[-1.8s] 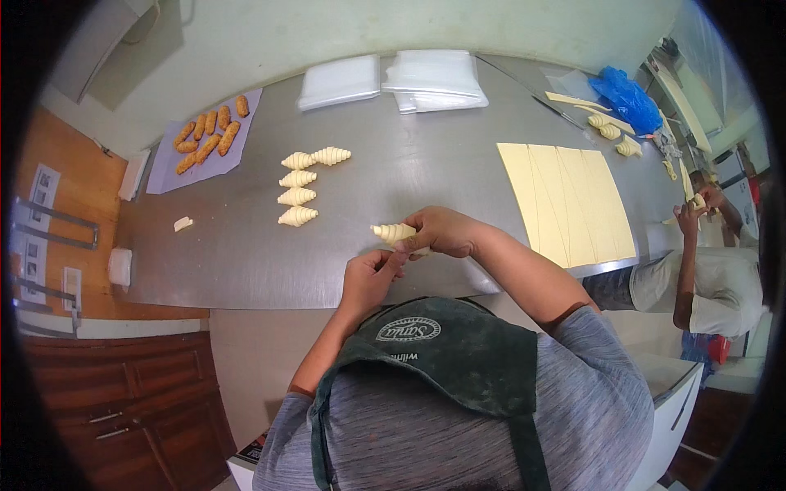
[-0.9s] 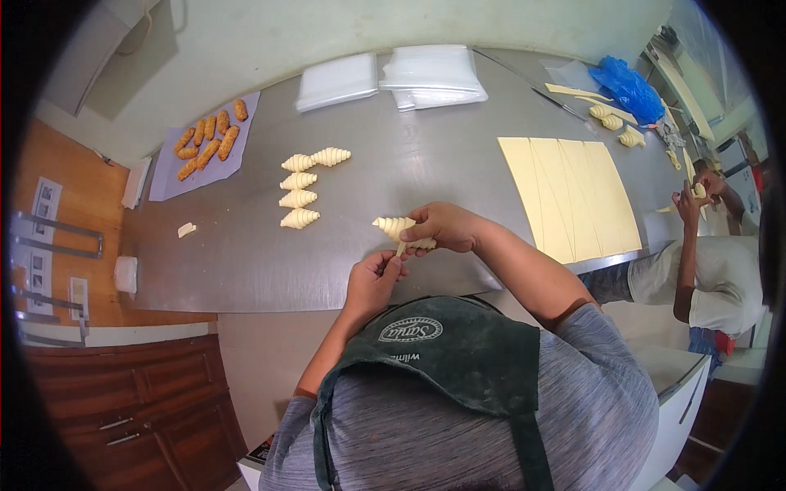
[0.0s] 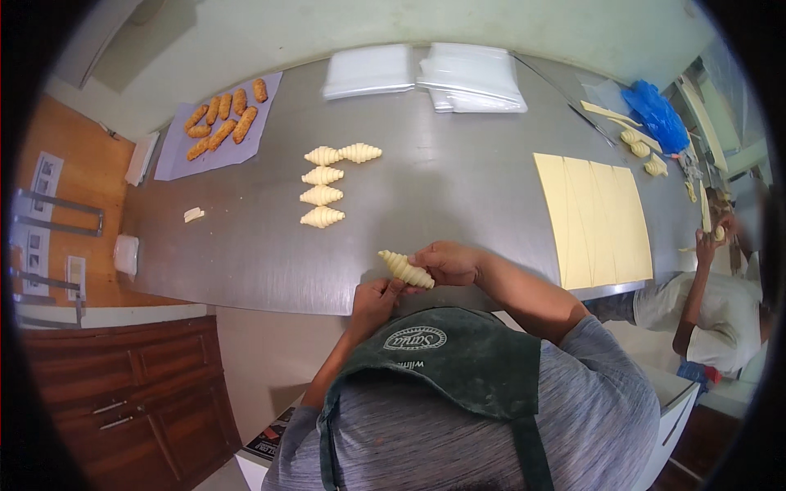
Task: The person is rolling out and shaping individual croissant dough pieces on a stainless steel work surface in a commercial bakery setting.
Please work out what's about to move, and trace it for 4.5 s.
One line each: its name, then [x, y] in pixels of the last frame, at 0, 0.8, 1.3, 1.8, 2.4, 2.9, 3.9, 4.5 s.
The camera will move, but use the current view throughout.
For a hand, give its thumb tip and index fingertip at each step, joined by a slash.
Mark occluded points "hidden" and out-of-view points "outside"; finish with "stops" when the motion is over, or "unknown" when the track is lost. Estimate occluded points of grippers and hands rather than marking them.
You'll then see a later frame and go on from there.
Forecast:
rolled raw croissant: [405, 269] [364, 173] stops
croissant dough triangle: [554, 194] [554, 194] [554, 194] [551, 200] [560, 197] [609, 218] [454, 197] [459, 212]
left hand: [398, 278]/[398, 290] [361, 268]/[370, 275] [454, 214]/[450, 212] [530, 163]/[531, 152] [545, 168]/[537, 166] [586, 206]/[586, 189] [439, 244]/[445, 229] [446, 255]/[467, 240]
right hand: [407, 257]/[400, 272] [367, 185]/[366, 160] [536, 175]/[540, 159] [544, 167]/[535, 154] [553, 176]/[550, 168] [613, 209]/[605, 196] [465, 238]/[454, 229] [470, 196]/[438, 220]

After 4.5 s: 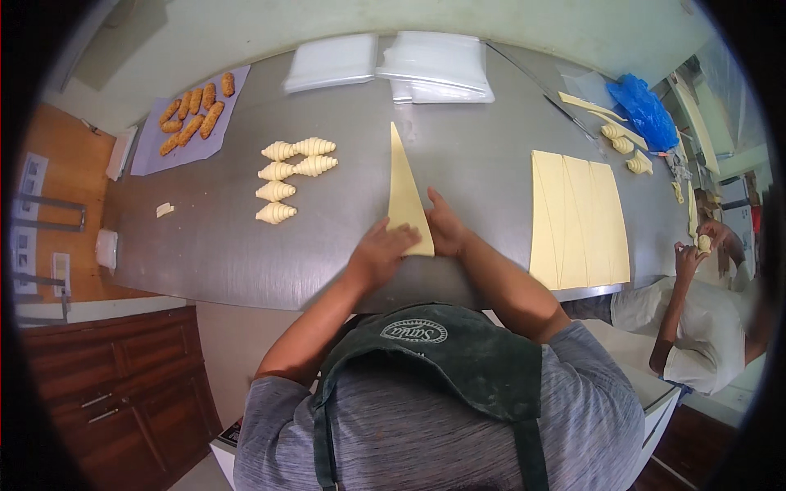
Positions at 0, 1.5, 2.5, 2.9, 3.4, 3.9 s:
croissant dough triangle: [408, 209] [403, 223] [399, 202] [397, 203] [400, 216] [402, 224]
left hand: [396, 253]/[417, 237] [423, 303]/[427, 267] [413, 293]/[428, 270] [412, 293]/[427, 271] [405, 298]/[400, 255] [399, 289]/[402, 273]
right hand: [424, 191]/[390, 216] [396, 210]/[390, 218] [385, 103]/[382, 111] [375, 96]/[371, 100] [399, 214]/[393, 185] [420, 285]/[413, 267]

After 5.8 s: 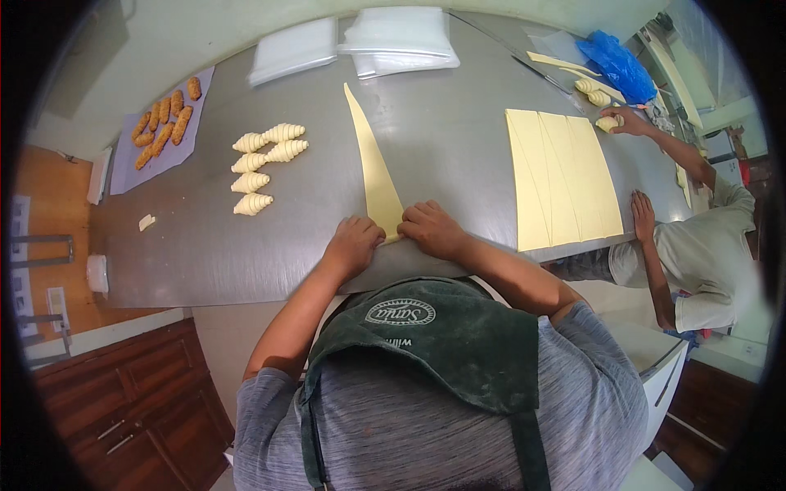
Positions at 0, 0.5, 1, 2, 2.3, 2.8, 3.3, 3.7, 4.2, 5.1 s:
croissant dough triangle: [382, 194] [381, 196] [381, 197] [378, 190] [379, 184] [373, 172] [374, 167] [365, 152] [365, 141] [389, 201]
left hand: [381, 243]/[380, 237] [379, 243]/[377, 230] [379, 239]/[380, 222] [390, 228]/[377, 195] [388, 217]/[373, 183] [383, 202]/[367, 171] [383, 190]/[365, 160] [376, 168]/[356, 139] [342, 164]/[315, 137] [379, 215]/[381, 227]
right hand: [405, 238]/[404, 232] [401, 241]/[399, 231] [398, 239]/[393, 222] [379, 239]/[386, 194] [377, 228]/[385, 187] [373, 210]/[378, 169] [371, 197]/[376, 158] [363, 177]/[369, 139] [367, 164]/[349, 120] [392, 192]/[378, 193]

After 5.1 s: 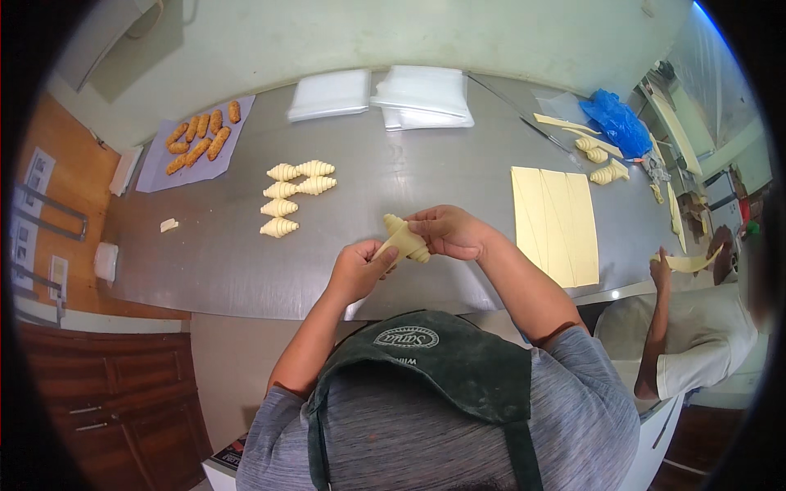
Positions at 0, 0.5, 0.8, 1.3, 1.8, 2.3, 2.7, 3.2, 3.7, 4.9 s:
croissant dough triangle: [405, 238] [400, 255] [404, 253] [404, 260] [401, 262] [401, 262] [402, 260] [400, 255] [399, 248] [400, 234]
left hand: [395, 249]/[395, 261] [398, 266]/[386, 283] [398, 270]/[385, 285] [397, 271]/[387, 285] [395, 271]/[385, 285] [393, 271]/[383, 284] [393, 271]/[384, 284] [394, 266]/[387, 278] [395, 266]/[390, 275] [391, 253]/[393, 258]
right hand: [409, 229]/[396, 231] [400, 255]/[393, 249] [401, 256]/[394, 251] [402, 262]/[395, 255] [404, 265]/[388, 259] [400, 269]/[388, 269] [400, 263]/[390, 264] [397, 256]/[391, 266] [395, 251]/[390, 258] [403, 226]/[395, 239]

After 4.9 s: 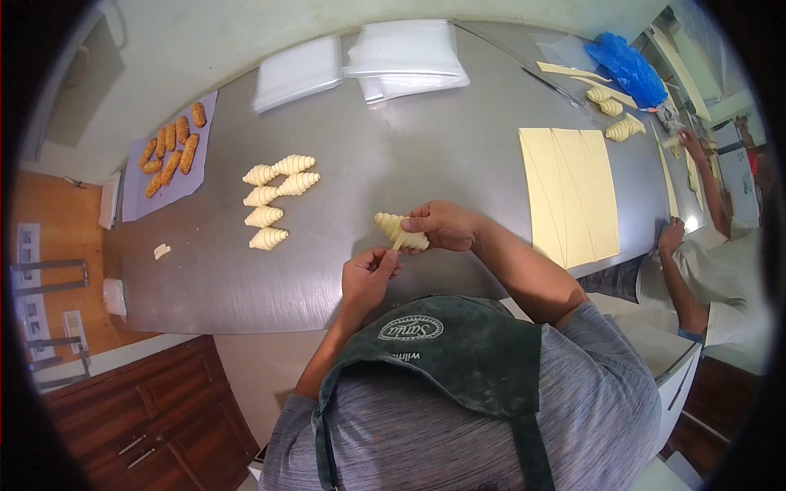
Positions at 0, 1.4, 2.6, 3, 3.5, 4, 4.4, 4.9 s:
croissant dough triangle: [400, 231] [300, 213] [302, 203] stops
left hand: [393, 251]/[396, 254] [316, 258]/[318, 269] [309, 249]/[316, 257] [451, 259]/[450, 252] [533, 277]/[543, 240] [537, 277]/[544, 250] [537, 272]/[544, 250] [551, 225]/[548, 213]
right hand: [402, 221]/[395, 233] [308, 226]/[300, 202] [471, 296]/[468, 279] [548, 265]/[554, 251] [546, 276]/[549, 232] [547, 274]/[551, 251] [546, 269]/[550, 250] [556, 228]/[555, 216]

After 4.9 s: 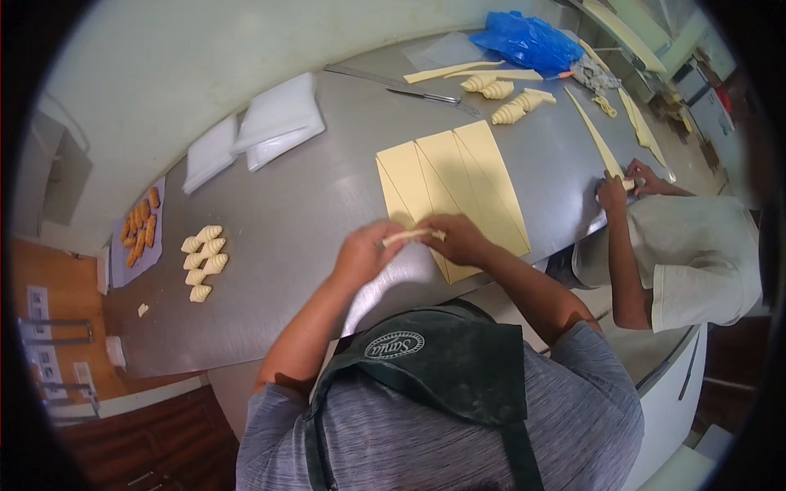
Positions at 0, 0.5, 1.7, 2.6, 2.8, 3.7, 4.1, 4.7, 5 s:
croissant dough triangle: [407, 228] [303, 168] [310, 207] [336, 247] [332, 245] [331, 236] [329, 237] stops
left hand: [404, 243]/[399, 231] [242, 187]/[268, 130] [320, 243]/[321, 230] [368, 324]/[368, 286] [368, 324]/[368, 287] [359, 315]/[369, 289] [360, 316]/[369, 294] [319, 297]/[311, 276] [291, 289]/[279, 273]
right hand: [419, 244]/[417, 231] [296, 149]/[296, 137] [357, 223]/[353, 223] [320, 232]/[324, 240] [305, 201]/[309, 210] [289, 130]/[291, 137] [286, 125]/[284, 125] [388, 186]/[384, 182] [549, 127]/[555, 120]

